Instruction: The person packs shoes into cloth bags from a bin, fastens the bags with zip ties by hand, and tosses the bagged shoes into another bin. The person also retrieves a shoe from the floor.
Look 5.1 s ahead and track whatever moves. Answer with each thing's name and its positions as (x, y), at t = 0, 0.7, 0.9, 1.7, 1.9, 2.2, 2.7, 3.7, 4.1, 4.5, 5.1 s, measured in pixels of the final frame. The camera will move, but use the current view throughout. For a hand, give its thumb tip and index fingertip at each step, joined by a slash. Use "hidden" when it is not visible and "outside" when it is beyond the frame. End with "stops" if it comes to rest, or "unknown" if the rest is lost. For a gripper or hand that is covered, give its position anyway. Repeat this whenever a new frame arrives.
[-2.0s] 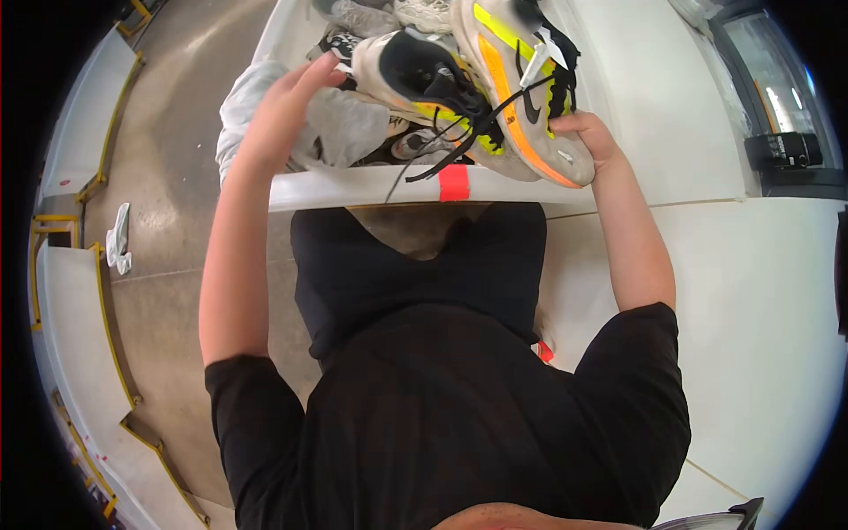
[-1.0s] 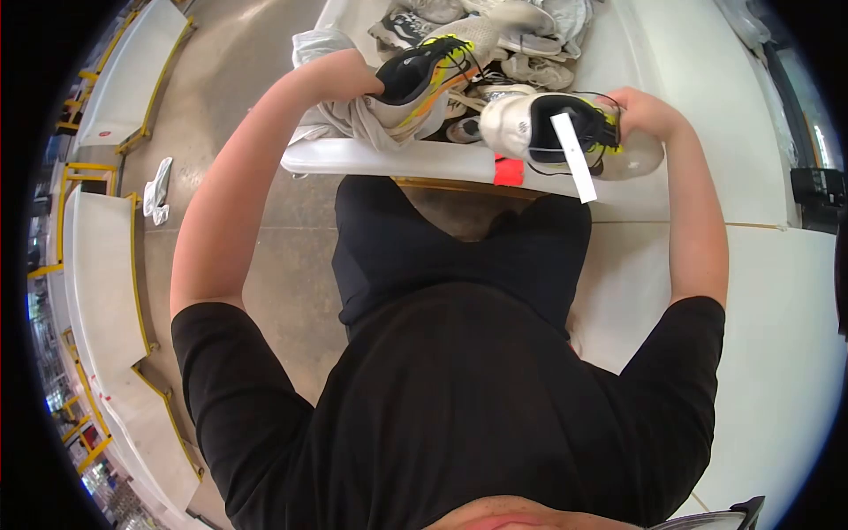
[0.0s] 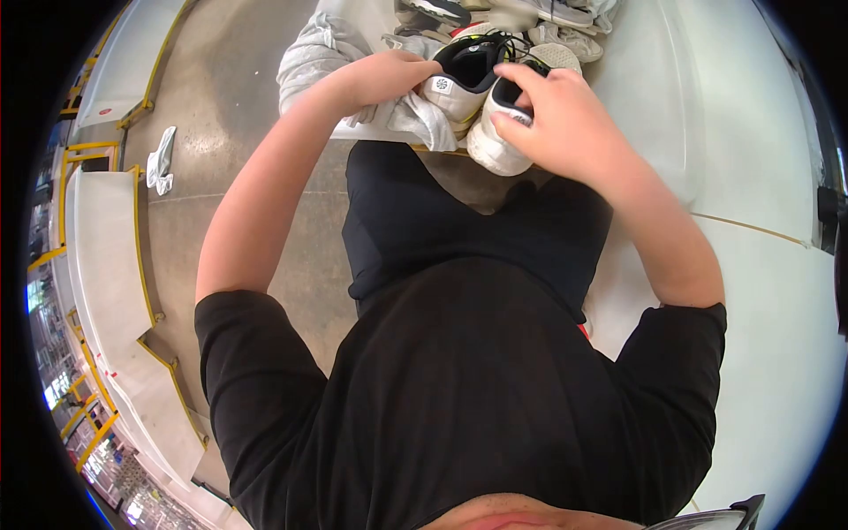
gray, neon yellow and orange running shoe with white tag: (517, 113) (519, 79) (534, 51) (608, 93) (642, 80) (696, 74) (710, 92) (613, 129) (653, 103) stops
gray, neon yellow and orange running shoe: (466, 73) (469, 78) (495, 77) (613, 55) (610, 37) (580, 21) (490, 48) hidden hidden hidden (480, 16)
light gray cloth bag: (411, 119) (411, 119) (398, 108) outside outside (498, 28) (463, 12) (438, 41) (406, 53) (462, 5) outside
left hand: (435, 73)/(429, 89) (431, 152)/(434, 121) (379, 155)/(386, 129) unknown
right hand: (503, 115)/(507, 83) (504, 133)/(513, 98) (541, 150)/(554, 107) (698, 83)/(661, 78) (705, 62)/(663, 57) (630, 26)/(609, 38) (507, 46)/(517, 39) (496, 85)/(514, 43) (485, 110)/(485, 82) (490, 49)/(499, 39) (493, 59)/(515, 55)

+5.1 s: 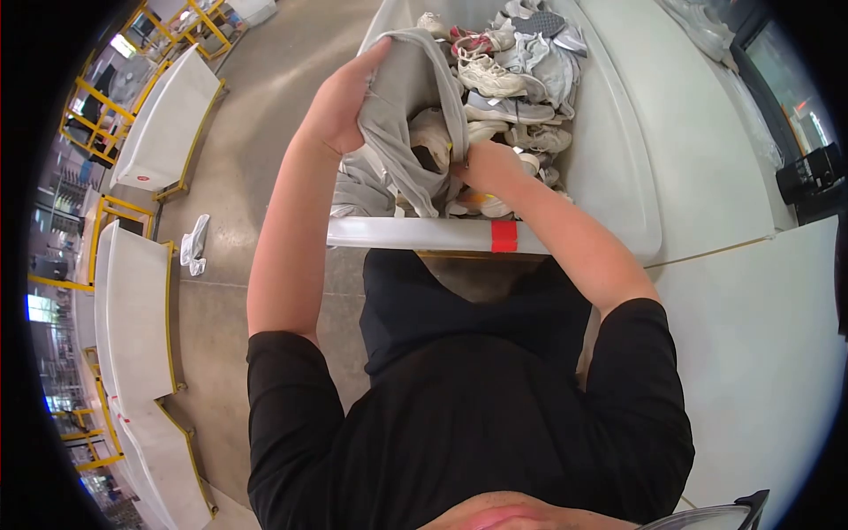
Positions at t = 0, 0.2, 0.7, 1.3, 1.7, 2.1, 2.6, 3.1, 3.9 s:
gray, neon yellow and orange running shoe with white tag: (497, 196) (497, 196) (497, 196) (562, 188) (585, 138) (526, 111) hidden hidden hidden
gray, neon yellow and orange running shoe: (431, 143) (403, 137) hidden hidden hidden hidden hidden hidden hidden
light gray cloth bag: (408, 122) (396, 133) (509, 167) (414, 121) (421, 123) (456, 168) (460, 149) (494, 167) (512, 162)
left hand: (383, 47)/(412, 60) (323, 57)/(351, 66) (511, 166)/(499, 143) (409, 20)/(425, 43) (424, 14)/(424, 35) (513, 81)/(490, 90) (583, 176)/(555, 172) (512, 100)/(497, 113) (395, 165)/(402, 160)
right hand: (456, 171)/(475, 164) (497, 143)/(507, 148) (528, 131)/(534, 133) (582, 213)/(598, 182) (631, 192)/(654, 145) (539, 153)/(550, 105) (453, 156)/(453, 130) (534, 144)/(543, 128) (632, 99)/(616, 78)

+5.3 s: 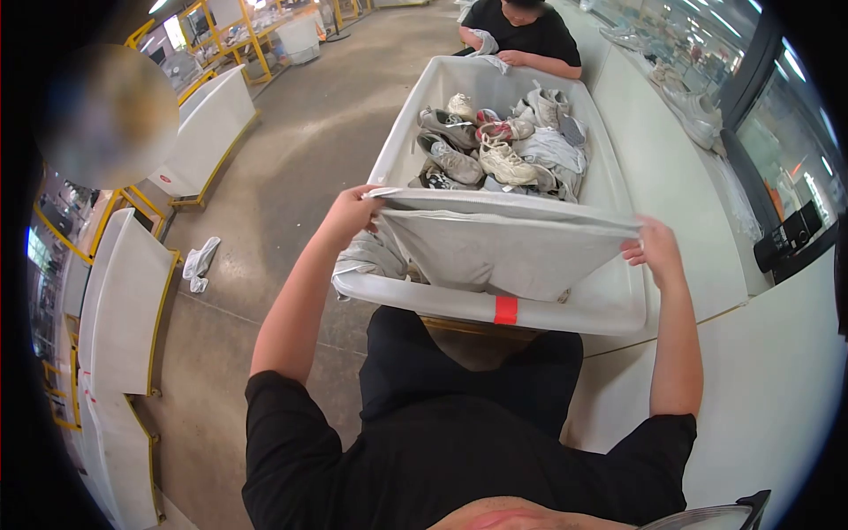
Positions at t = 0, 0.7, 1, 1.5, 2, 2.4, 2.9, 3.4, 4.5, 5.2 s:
light gray cloth bag: (501, 246) (496, 244) (480, 228) (508, 221) (503, 213) (496, 197) (526, 229) (470, 256) (450, 250) (454, 240)
thin white zip tie: hidden hidden hidden hidden hidden hidden hidden (732, 194) hidden (492, 245)
left hand: (378, 197)/(390, 190) (383, 223)/(386, 218) (381, 174)/(386, 172) (488, 176)/(490, 183) (501, 142)/(499, 145) (464, 118)/(468, 127) (518, 216)/(502, 163) (467, 252)/(463, 246) (467, 244)/(458, 232) (466, 244)/(466, 226)
right hand: (643, 230)/(632, 221) (664, 206)/(662, 193) (672, 224)/(668, 211) (548, 185)/(547, 181) (544, 198)/(551, 180) (557, 164)/(549, 156) (520, 191)/(538, 178) (726, 207)/(731, 205) (684, 260)/(682, 261) (495, 254)/(499, 242)

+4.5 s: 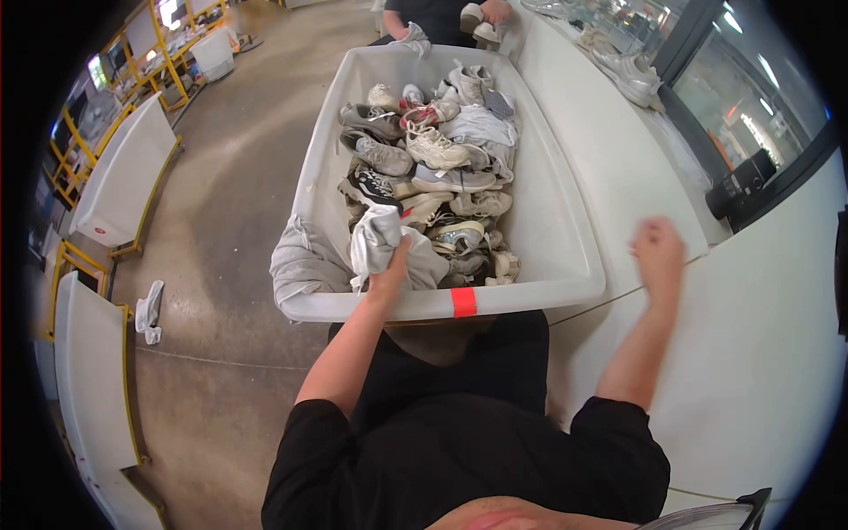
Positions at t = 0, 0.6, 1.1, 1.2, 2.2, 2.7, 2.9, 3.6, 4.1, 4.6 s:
light gray cloth bag: (394, 252) (397, 243) (402, 256) (402, 255) (382, 259) (380, 256) (381, 255) (383, 257) (372, 249) (395, 227)
thin white zip tie: hidden (439, 240) (401, 290) (402, 290) (387, 267) (389, 263) (393, 265) (391, 283) (398, 257) (421, 218)
left hand: (411, 243)/(399, 232) (411, 244)/(407, 225) (379, 239)/(397, 237) (378, 240)/(396, 238) (379, 247)/(397, 246) (384, 256)/(390, 255) (389, 263)/(394, 264) (383, 254)/(396, 255) (379, 228)/(388, 226) (416, 190)/(412, 184)
right hand: (644, 225)/(640, 225) (444, 250)/(445, 237) (409, 302)/(407, 296) (411, 299)/(409, 294) (393, 280)/(399, 289) (394, 275)/(399, 288) (396, 273)/(399, 285) (401, 289)/(399, 288) (418, 257)/(417, 257) (447, 216)/(441, 216)

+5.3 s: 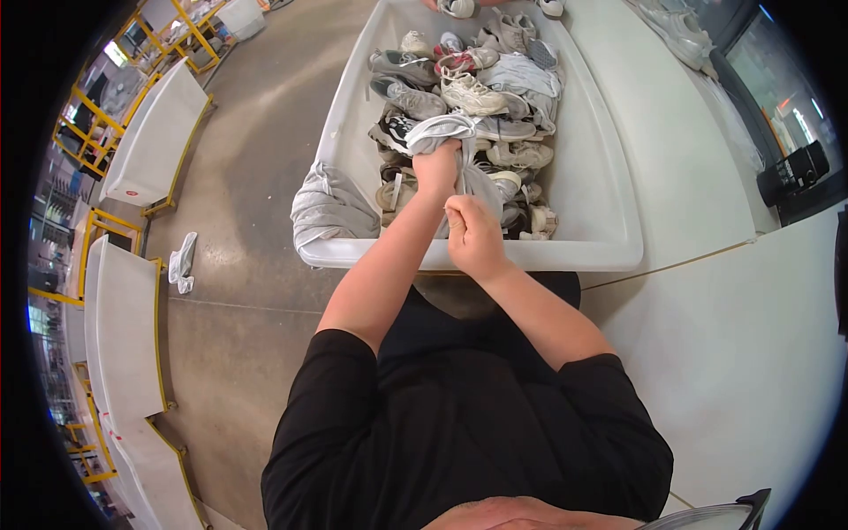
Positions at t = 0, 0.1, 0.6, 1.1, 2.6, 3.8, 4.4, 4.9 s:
light gray cloth bag: (461, 162) (463, 162) (474, 181) (79, 287) hidden hidden hidden hidden
left hand: (458, 137)/(449, 132) (460, 137)/(450, 131) (476, 175)/(471, 156) (97, 308)/(106, 287) (164, 445)/(173, 458) (185, 404)/(197, 401) (278, 271)/(301, 233) (467, 203)/(456, 174)
right hand: (452, 206)/(452, 205) (454, 207)/(454, 207) (429, 268)/(425, 263) (380, 302)/(374, 300) (473, 191)/(473, 190) stops

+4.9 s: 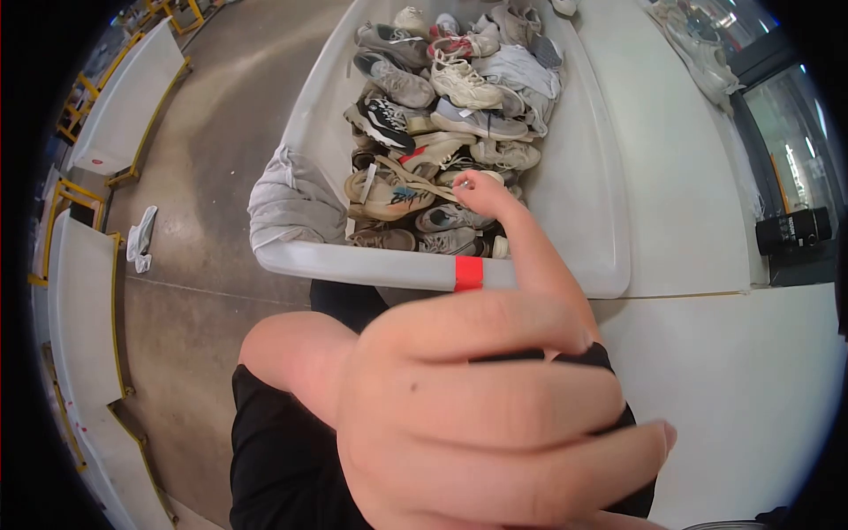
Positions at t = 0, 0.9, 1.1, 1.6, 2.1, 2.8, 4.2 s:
white sneaker with silver star and gray sole: hidden (527, 140) (517, 194) (519, 214) (518, 192) (472, 129) (472, 162)
left hand: (511, 301)/(512, 268) (429, 151)/(430, 148) (428, 155)/(432, 153) (430, 160)/(432, 155) (443, 158)/(438, 149) (474, 159)/(465, 137) (451, 156)/(468, 184)
right hand: (452, 193)/(454, 189) (466, 148)/(468, 144) (512, 172)/(525, 161) (511, 200)/(531, 188) (525, 185)/(525, 183) (489, 151)/(498, 128) (522, 130)/(529, 110)

